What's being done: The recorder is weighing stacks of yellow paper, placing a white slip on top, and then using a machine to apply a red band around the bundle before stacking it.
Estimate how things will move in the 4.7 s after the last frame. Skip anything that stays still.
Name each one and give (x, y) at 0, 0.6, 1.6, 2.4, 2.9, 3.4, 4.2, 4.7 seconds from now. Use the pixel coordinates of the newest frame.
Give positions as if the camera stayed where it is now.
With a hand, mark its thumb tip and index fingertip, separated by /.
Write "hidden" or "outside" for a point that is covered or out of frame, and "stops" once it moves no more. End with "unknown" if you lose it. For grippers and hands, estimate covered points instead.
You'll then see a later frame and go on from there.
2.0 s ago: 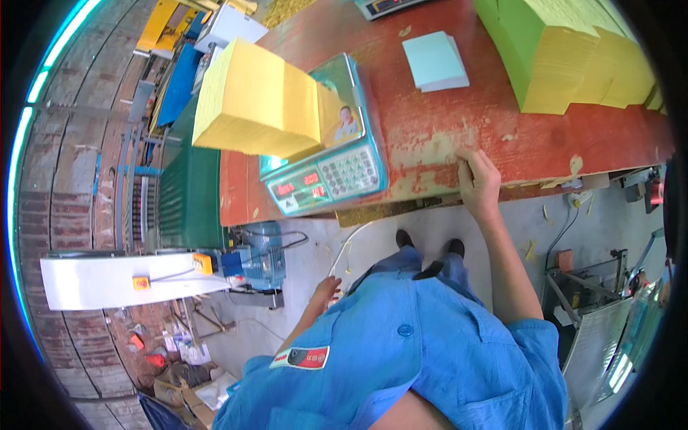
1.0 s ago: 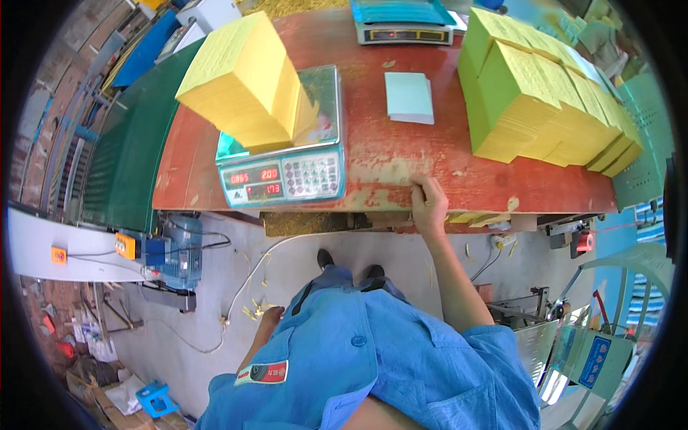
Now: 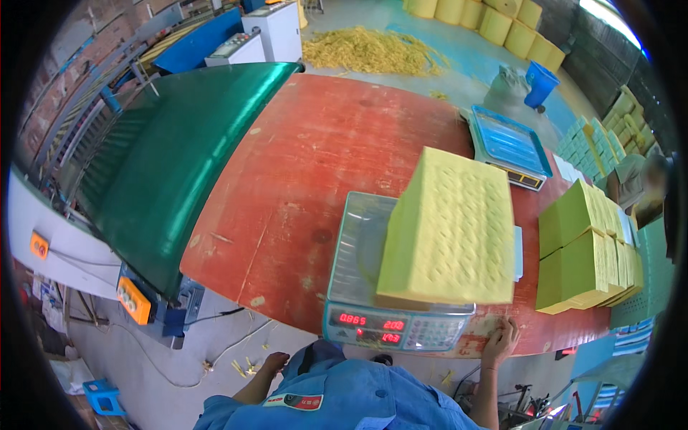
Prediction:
left hand: (290, 359)/(290, 359) (287, 335)/(289, 339) (282, 330)/(279, 334) (384, 375)/(381, 369) outside outside outside outside
right hand: (502, 330)/(506, 320) (500, 327)/(510, 319) (389, 398)/(390, 396) outside outside outside outside outside

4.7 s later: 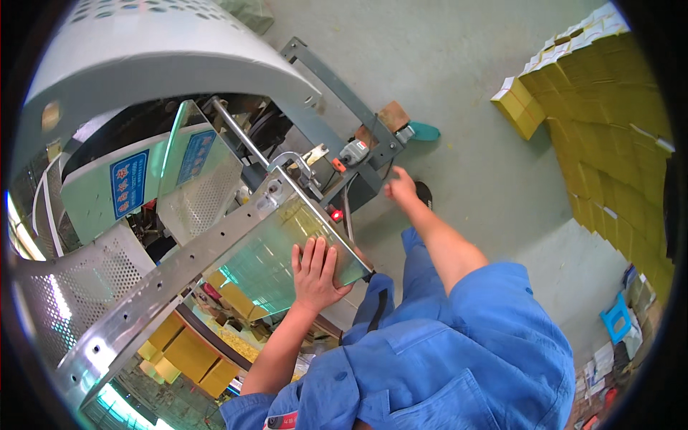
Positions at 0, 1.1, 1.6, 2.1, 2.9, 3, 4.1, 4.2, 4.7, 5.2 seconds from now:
left hand: (352, 278)/(331, 247) (328, 340)/(319, 333) (343, 353)/(347, 348) (290, 373)/(291, 369) (248, 371)/(248, 379) (248, 371)/(249, 379) (253, 379)/(255, 378) stops

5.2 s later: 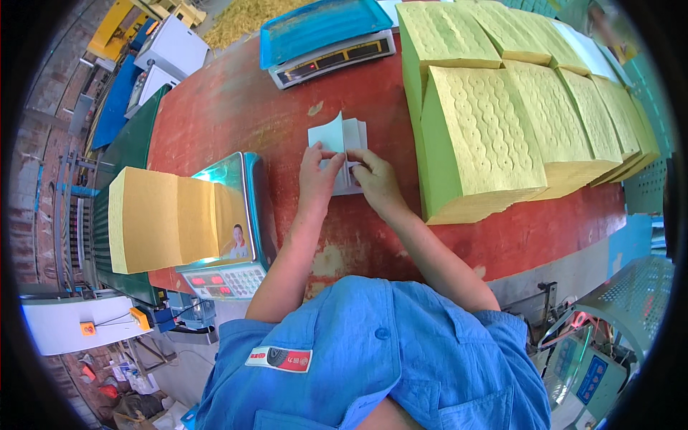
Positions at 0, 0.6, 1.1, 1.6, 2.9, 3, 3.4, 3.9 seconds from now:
white paper slip: (326, 141) (322, 143) (335, 196) (495, 106) (468, 116) (487, 123) stops
white paper slip: (350, 145) (346, 152) (373, 197) (401, 248) (407, 279) (407, 280) (405, 279) (418, 277)
left hand: (341, 157)/(337, 156) (328, 162)/(328, 163) (292, 205)/(300, 213) (434, 97)/(438, 99) (418, 121)/(416, 115) (433, 121)/(430, 99) (511, 174)/(540, 156) (341, 137)/(349, 120)
right hand: (358, 168)/(349, 154) (352, 156)/(355, 141) (370, 189)/(369, 182) (433, 254)/(431, 245) (433, 272)/(429, 265) (433, 273)/(429, 266) (432, 273)/(428, 265) (444, 264)/(440, 262)

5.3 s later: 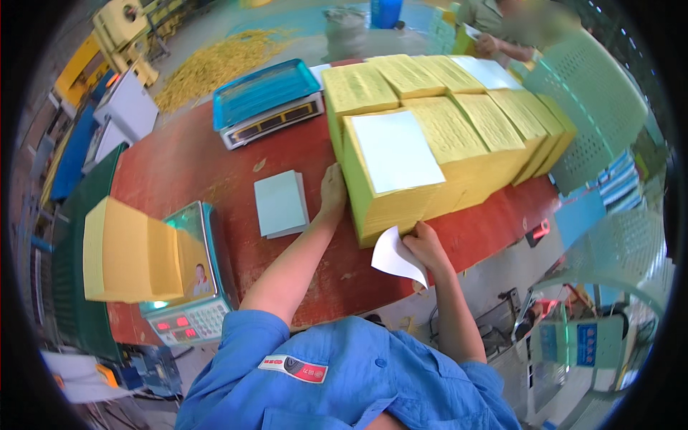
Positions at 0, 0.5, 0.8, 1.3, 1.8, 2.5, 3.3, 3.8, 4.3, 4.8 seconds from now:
yellow paper stack: (389, 177) (351, 188) (343, 223) (364, 239) (390, 243) (384, 239) (384, 239) (384, 239) (397, 246) (375, 245)
white paper slip: (394, 150) (352, 158) (331, 198) (353, 186) (422, 220) (361, 215) (395, 220) (394, 219) (405, 218) (392, 215)
white paper slip: (398, 259) (380, 279) (385, 318) (392, 332) (392, 329) (486, 297) (438, 213) (438, 221) (457, 284) (429, 341)
left hand: (336, 165)/(347, 168) (338, 192)/(346, 189) (325, 223)/(333, 219) (439, 221)/(435, 168) (413, 249)/(408, 185) (313, 218)/(309, 202) (346, 178)/(358, 169) (343, 181)/(352, 169) (438, 254)/(437, 201) (411, 231)/(405, 189)
right hand: (407, 237)/(404, 223) (396, 255)/(395, 227) (399, 289)/(399, 259) (398, 298)/(397, 270) (399, 296)/(394, 271) (471, 254)/(462, 256) (430, 176)/(432, 185) (437, 178)/(441, 187) (456, 266)/(448, 260) (426, 324)/(419, 319)

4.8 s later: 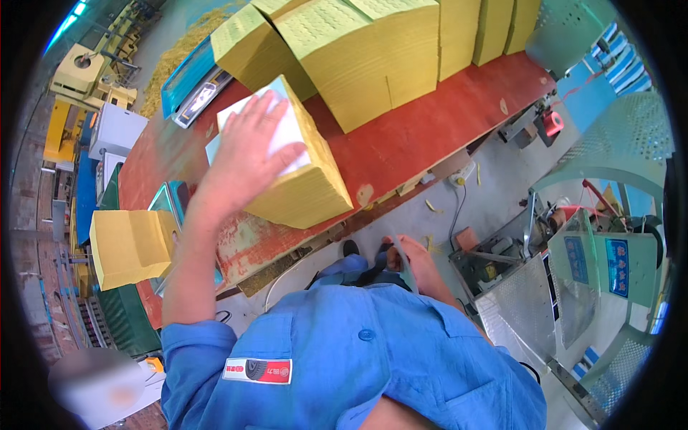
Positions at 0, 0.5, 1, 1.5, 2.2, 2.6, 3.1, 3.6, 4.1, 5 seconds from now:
yellow paper stack: (292, 167) (295, 168) (304, 204) (304, 208) (312, 239) (476, 337) (513, 339) (504, 332) (506, 331) (511, 341)
white paper slip: (274, 131) (281, 142) (281, 211) (268, 223) hidden hidden hidden hidden hidden hidden
white paper slip: (406, 264) (375, 200) (353, 227) (347, 269) (381, 312) (491, 401) (516, 390) (523, 364) (525, 360) (533, 370)
left hand: (292, 141)/(279, 101) (284, 117)/(271, 93) (283, 196)/(285, 156) (274, 212)/(280, 174) (248, 221)/(270, 209) (463, 312)/(470, 305) (517, 316)/(522, 309) (528, 304)/(525, 309) (529, 314)/(526, 312) (527, 317)/(524, 314)
right hand: (398, 244)/(390, 240) (374, 173)/(366, 176) (352, 203)/(349, 206) (352, 255)/(348, 255) (386, 300)/(382, 288) (497, 396)/(500, 391) (526, 384)/(526, 381) (518, 369)/(520, 361) (517, 367)/(527, 359) (529, 381)/(533, 369)

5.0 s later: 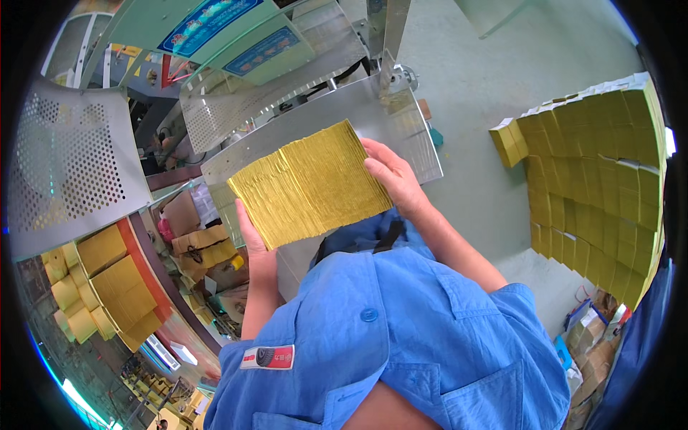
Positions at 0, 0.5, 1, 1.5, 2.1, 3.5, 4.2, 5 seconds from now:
yellow paper stack: (310, 185) (310, 184) (307, 185) (308, 187) (309, 163) (294, 87) (301, 87) (297, 101)
white paper slip: (368, 140) (375, 134) (360, 142) (354, 136) hidden hidden hidden hidden
left hand: (237, 202)/(256, 184) (235, 202)/(255, 185) (235, 203)/(254, 186) (237, 203)/(256, 186) (241, 181)/(263, 160) (247, 113)/(254, 99) (258, 110)/(268, 102) (261, 133)/(268, 127)
right hand: (368, 162)/(361, 145) (392, 151)/(383, 139) (372, 165)/(363, 151) (380, 160)/(365, 151) (369, 132)/(358, 118) (356, 60)/(341, 56) (363, 65)/(349, 63) (354, 73)/(344, 72)

